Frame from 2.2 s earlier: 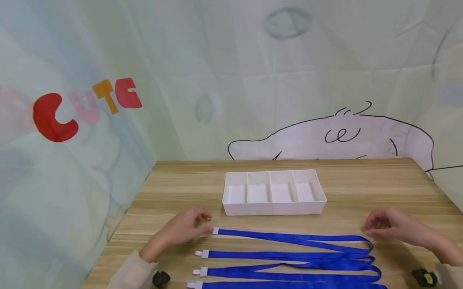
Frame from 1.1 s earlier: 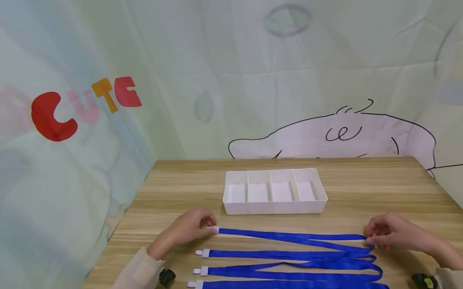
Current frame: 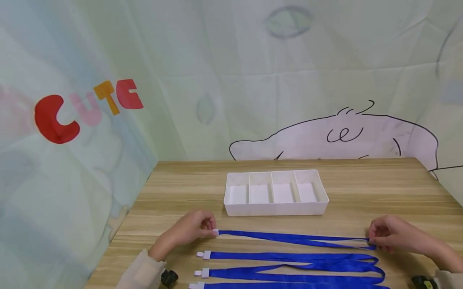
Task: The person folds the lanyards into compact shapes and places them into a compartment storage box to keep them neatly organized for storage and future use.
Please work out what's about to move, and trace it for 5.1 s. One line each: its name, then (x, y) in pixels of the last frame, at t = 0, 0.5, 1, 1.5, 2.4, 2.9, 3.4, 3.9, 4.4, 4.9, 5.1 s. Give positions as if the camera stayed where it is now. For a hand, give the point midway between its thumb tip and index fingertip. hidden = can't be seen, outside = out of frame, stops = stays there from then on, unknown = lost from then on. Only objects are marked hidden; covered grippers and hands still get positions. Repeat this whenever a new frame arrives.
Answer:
blue lanyard with white clip: (292, 238) (291, 237) (290, 233) (289, 230) (290, 229) (289, 226) (291, 228) (291, 230) stops
left hand: (208, 229) (206, 229) (205, 228) (203, 227) (204, 229) (202, 226) (202, 219) (208, 217) (217, 212) (229, 211) (234, 212)
right hand: (359, 238) (360, 233) (358, 229) (357, 225) (359, 224) (359, 222) (361, 221) (356, 217) (352, 215) (345, 212) (337, 211)

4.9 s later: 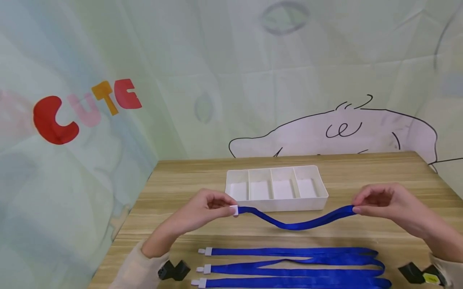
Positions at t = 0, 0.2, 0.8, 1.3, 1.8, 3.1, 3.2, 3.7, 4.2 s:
blue lanyard with white clip: (294, 226) (292, 228) (288, 230) (284, 229) (276, 223) (278, 219) (278, 219) (276, 219) (271, 218)
left hand: (228, 208) (234, 209) (248, 209) (255, 207) (261, 206) (263, 202) (264, 202) (261, 203) (259, 201)
right hand: (344, 207) (336, 206) (315, 205) (297, 204) (275, 205) (266, 203) (265, 205) (266, 205) (277, 205)

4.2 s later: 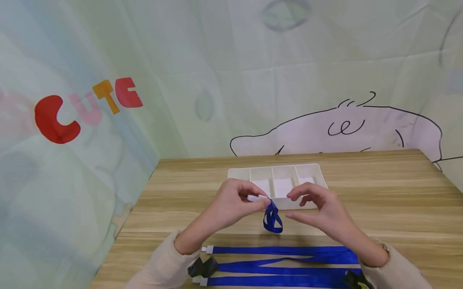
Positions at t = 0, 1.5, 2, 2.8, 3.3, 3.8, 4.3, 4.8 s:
blue lanyard with white clip: (272, 217) (268, 213) (268, 213) (266, 205) stops
left hand: (259, 200) (252, 193) (251, 192) (235, 189) (227, 189) (223, 192) stops
right hand: (278, 204) (264, 218) (260, 221) (274, 217) (282, 210) (291, 206) (297, 208) (300, 207)

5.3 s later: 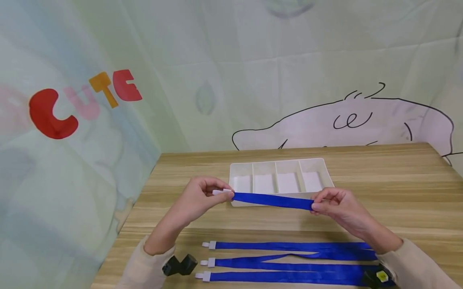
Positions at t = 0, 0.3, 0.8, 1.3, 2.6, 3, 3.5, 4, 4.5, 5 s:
blue lanyard with white clip: (271, 200) (273, 199) (273, 200) (273, 200) (280, 202) (280, 202) (279, 200) (275, 199) (276, 198) (278, 204)
left hand: (225, 193) (226, 194) (226, 194) (226, 194) (240, 193) (250, 195) (264, 196) (268, 193) stops
right hand: (304, 203) (304, 199) (304, 198) (306, 203) (299, 199) (292, 198) (277, 197) (269, 192) stops

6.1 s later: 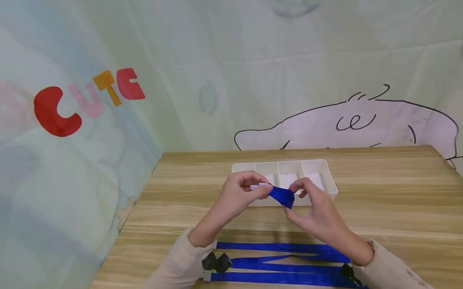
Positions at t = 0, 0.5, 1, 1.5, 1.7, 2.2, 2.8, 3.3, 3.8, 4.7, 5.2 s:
blue lanyard with white clip: (281, 196) (281, 193) (280, 193) (280, 194) (281, 194) (285, 196) (286, 202) (289, 202) (289, 206) (293, 217) (287, 208)
left hand: (262, 186) (258, 184) (256, 186) (255, 188) (255, 188) (258, 189) (266, 193) (267, 193) (266, 194) (268, 199) (269, 200)
right hand: (278, 198) (286, 198) (288, 196) (290, 197) (290, 198) (291, 200) (285, 195) (285, 198) (282, 204) (282, 217) (283, 216)

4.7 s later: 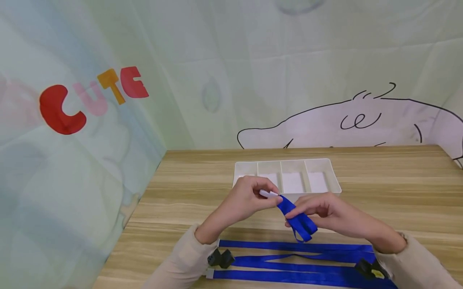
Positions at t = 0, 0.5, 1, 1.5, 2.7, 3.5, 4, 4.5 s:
blue lanyard with white clip: (295, 216) (289, 208) (290, 204) (290, 199) (289, 195) (288, 196) (287, 201) (286, 202)
left hand: (271, 198) (272, 199) (276, 199) (274, 193) (276, 190) (276, 193) (276, 198) (275, 197)
right hand: (285, 217) (286, 215) (283, 210) (282, 205) (282, 203) (278, 200) (277, 202) (275, 204)

